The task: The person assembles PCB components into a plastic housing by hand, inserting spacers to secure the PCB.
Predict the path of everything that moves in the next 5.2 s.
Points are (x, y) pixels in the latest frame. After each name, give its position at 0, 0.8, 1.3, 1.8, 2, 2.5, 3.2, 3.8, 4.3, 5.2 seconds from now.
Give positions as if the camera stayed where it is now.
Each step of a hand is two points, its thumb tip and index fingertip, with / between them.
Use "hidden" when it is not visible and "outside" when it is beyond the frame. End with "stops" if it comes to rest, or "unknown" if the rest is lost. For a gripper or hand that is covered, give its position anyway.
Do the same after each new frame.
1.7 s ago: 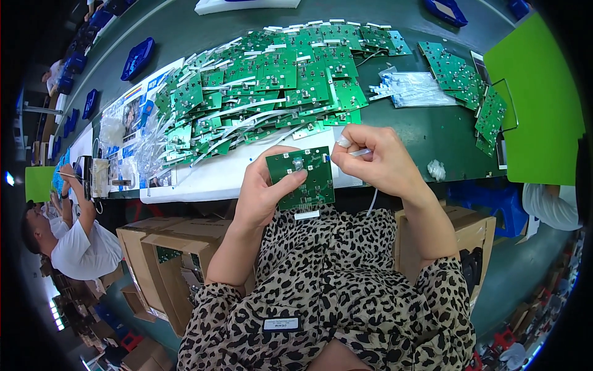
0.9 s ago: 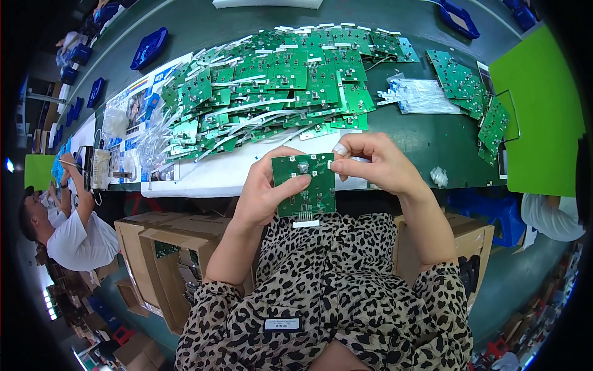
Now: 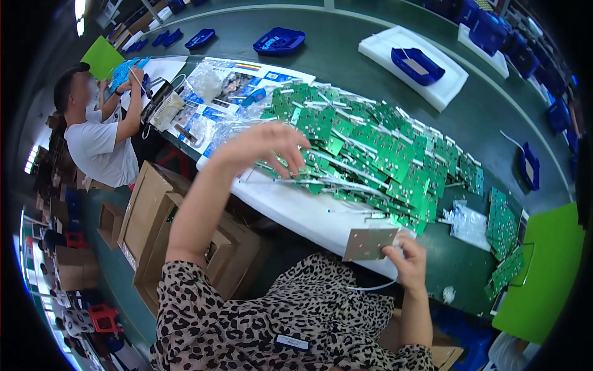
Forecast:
small green circuit board: (371, 244) (348, 242) (347, 240) (443, 211) (422, 202) (408, 214) (404, 213) (404, 207) (404, 207) (393, 216)
white ribbon cable: (380, 287) hidden hidden (440, 289) (419, 292) (405, 281) (403, 280) (409, 270) (408, 271) (414, 272)
blue plastic housing: (279, 42) (269, 45) (311, 30) (407, 182) (416, 211) (401, 227) (397, 228) (398, 223) (398, 222) (383, 234)
left hand: (296, 139)/(304, 147) (261, 52)/(258, 55) (286, 44)/(291, 43) (369, 208)/(370, 165) (377, 236)/(381, 191) (387, 227)/(384, 198) (390, 217)/(385, 194) (391, 211)/(386, 192) (391, 207)/(386, 191) (373, 197)/(377, 191)
right hand: (383, 250)/(385, 250) (362, 251)/(369, 248) (362, 248)/(369, 246) (456, 225)/(454, 221) (438, 219)/(437, 219) (424, 227)/(427, 230) (418, 224)/(421, 233) (418, 219)/(425, 228) (416, 219)/(424, 225) (402, 249)/(389, 225)

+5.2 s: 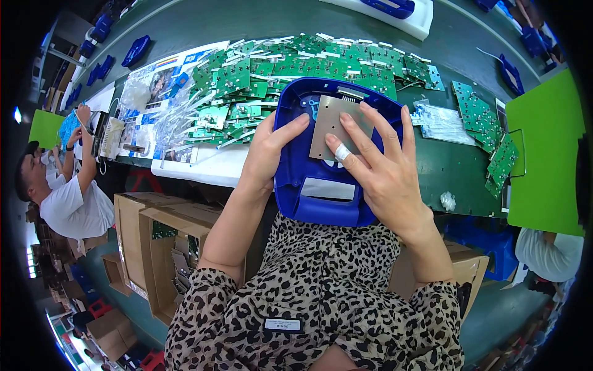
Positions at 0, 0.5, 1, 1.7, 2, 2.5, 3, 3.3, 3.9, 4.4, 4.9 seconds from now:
small green circuit board: (340, 130) (343, 133) (355, 146) (357, 104) outside (266, 4) (295, 2) stops
white ribbon cable: (395, 184) (398, 182) (402, 189) (426, 155) outside outside outside outside stops
blue plastic housing: (335, 151) (339, 153) (350, 161) (367, 122) outside outside outside stops
small green circuit board: (506, 151) (506, 151) (506, 151) (506, 151) (506, 151) (506, 151) (506, 151) (497, 148) (504, 115) (342, 162) (308, 146)
small green circuit board: (498, 173) (498, 173) (498, 173) (498, 173) (498, 173) (498, 173) (498, 173) (485, 168) (497, 159) (400, 172) (366, 131)
left hand: (305, 116)/(312, 111) (307, 121)/(312, 112) (335, 147)/(323, 128) (322, 60)/(320, 78) outside/(256, 3) (246, 7)/(249, 15) outside/(264, 3) (255, 24)/(262, 27) (262, 84)/(264, 70) (331, 171)/(363, 168) (312, 168)/(332, 156)
right hand: (364, 161)/(336, 139) (393, 133)/(412, 92) (376, 146)/(396, 105) (432, 138)/(440, 109) (413, 177)/(412, 173) (358, 192)/(364, 186) (490, 178)/(488, 180) (501, 165)/(500, 170) (516, 147)/(512, 144) (399, 135)/(392, 132) (393, 159)/(400, 156)

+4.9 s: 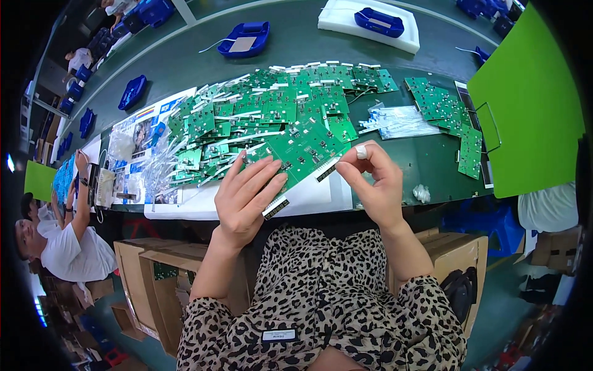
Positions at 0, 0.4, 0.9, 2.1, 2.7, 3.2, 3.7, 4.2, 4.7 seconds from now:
small green circuit board: (264, 172) (267, 157) (276, 161) (288, 179) (288, 191) (282, 179) (296, 203) (296, 201) (295, 207)
small green circuit board: (311, 147) (301, 134) (309, 133) (335, 158) (331, 178) (342, 166) (349, 177) stops
left hand: (269, 189)/(284, 176) (266, 181)/(283, 164) (280, 178)/(289, 159) (288, 173)/(288, 165) (294, 188)/(294, 178) (280, 186)/(286, 168) (303, 228)/(308, 201) (298, 207)/(282, 175) (293, 205)/(287, 191)
right hand: (341, 167)/(347, 162) (317, 225)/(328, 222) (306, 184)/(310, 180) (429, 196)/(436, 198) (323, 184)/(334, 163) (363, 177)/(357, 168) (382, 145)/(377, 138) (372, 125)/(373, 122) (377, 111)/(374, 106)

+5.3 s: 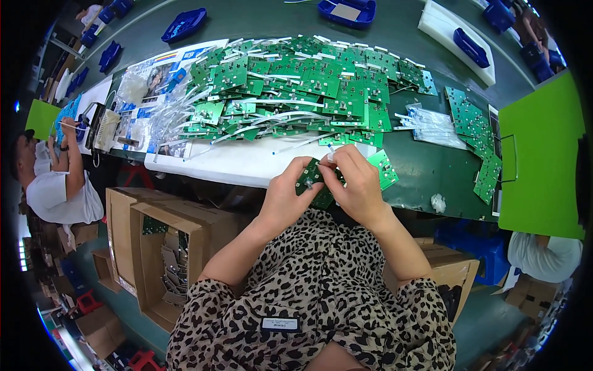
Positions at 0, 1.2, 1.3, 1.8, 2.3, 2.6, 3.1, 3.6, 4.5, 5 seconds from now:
small green circuit board: (316, 183) (313, 197) (314, 198) (315, 196) (311, 201) (297, 197) (371, 131) (432, 149) (434, 114) (382, 108)
white ribbon cable: (328, 163) (353, 174) (353, 173) (351, 171) (359, 200) (335, 164) (375, 196) hidden hidden hidden
blue plastic housing: (184, 25) (184, 25) (184, 25) (184, 25) (184, 25) (184, 25) (184, 25) (205, 25) (333, 28) hidden
left hand: (321, 183)/(315, 166) (316, 194)/(317, 174) (317, 196)/(317, 175) (318, 192)/(317, 173) (315, 197)/(318, 177) (306, 189)/(312, 165) (234, 45)/(247, 47) (193, 34)/(192, 46) (287, 58)/(284, 39) unknown
right hand: (326, 167)/(332, 164) (340, 177)/(344, 174) (340, 176)/(345, 175) (337, 175)/(341, 173) (332, 180)/(331, 180) (343, 178)/(323, 158) (390, 155)/(391, 151) (439, 171)/(431, 170) (440, 131)/(435, 113) (395, 123)/(396, 125)

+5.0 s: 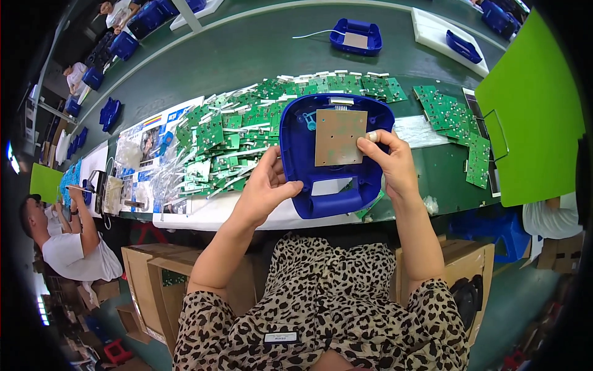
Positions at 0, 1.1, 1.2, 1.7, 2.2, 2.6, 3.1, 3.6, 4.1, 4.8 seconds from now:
small green circuit board: (340, 137) (321, 154) (319, 154) (319, 155) (237, 37) (225, 61) (236, 59) (267, 55) stops
small green circuit board: (370, 208) (370, 208) (370, 208) (370, 208) (370, 208) (370, 208) (370, 208) (366, 195) (363, 191) (339, 196)
white ribbon cable: hidden hidden hidden (369, 209) (246, 10) (207, 59) (237, 48) stops
blue plastic housing: hidden (323, 170) (321, 170) (323, 176) (247, 34) (227, 58) (262, 48) stops
right hand: (360, 144)/(363, 145) (341, 152)/(353, 156) (336, 154)/(353, 156) (341, 160)/(354, 153) (410, 187)/(410, 182) (392, 204)/(394, 200) (404, 209)/(404, 205) (399, 215)/(401, 209) (394, 202)/(397, 197) (359, 181)/(365, 178)

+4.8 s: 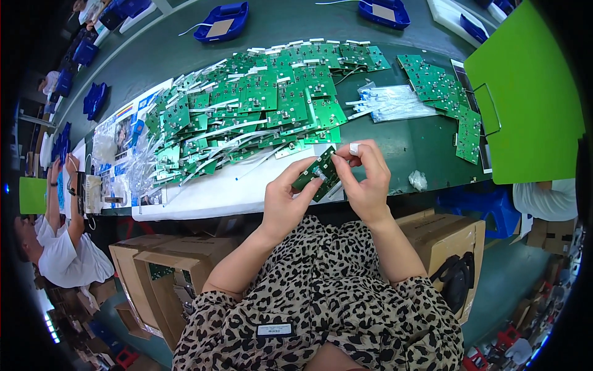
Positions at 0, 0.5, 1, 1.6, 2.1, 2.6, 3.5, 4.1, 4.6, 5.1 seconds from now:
small green circuit board: (318, 174) (296, 182) (290, 185) (286, 191) (287, 202) (287, 207) (287, 211) (282, 199) (289, 199) (278, 213)
white ribbon cable: hidden hidden hidden (332, 158) (328, 172) (329, 174) (326, 178) (315, 178) (329, 182) hidden
left hand: (319, 182)/(317, 160) (290, 180)/(288, 167) (286, 183)/(281, 170) (283, 190)/(279, 172) (285, 201)/(283, 184) (288, 205)/(286, 187) (286, 206)/(286, 191) (279, 195)/(280, 180) (284, 195)/(287, 181) (275, 203)/(283, 185)
right hand: (339, 158)/(345, 154) (383, 120)/(383, 115) (358, 102)/(358, 98) (324, 164)/(325, 164) (311, 176)/(317, 173) (314, 181)/(317, 178) (305, 191)/(312, 188) (317, 165)/(311, 155) (321, 172)/(314, 160) (303, 211)/(288, 203)

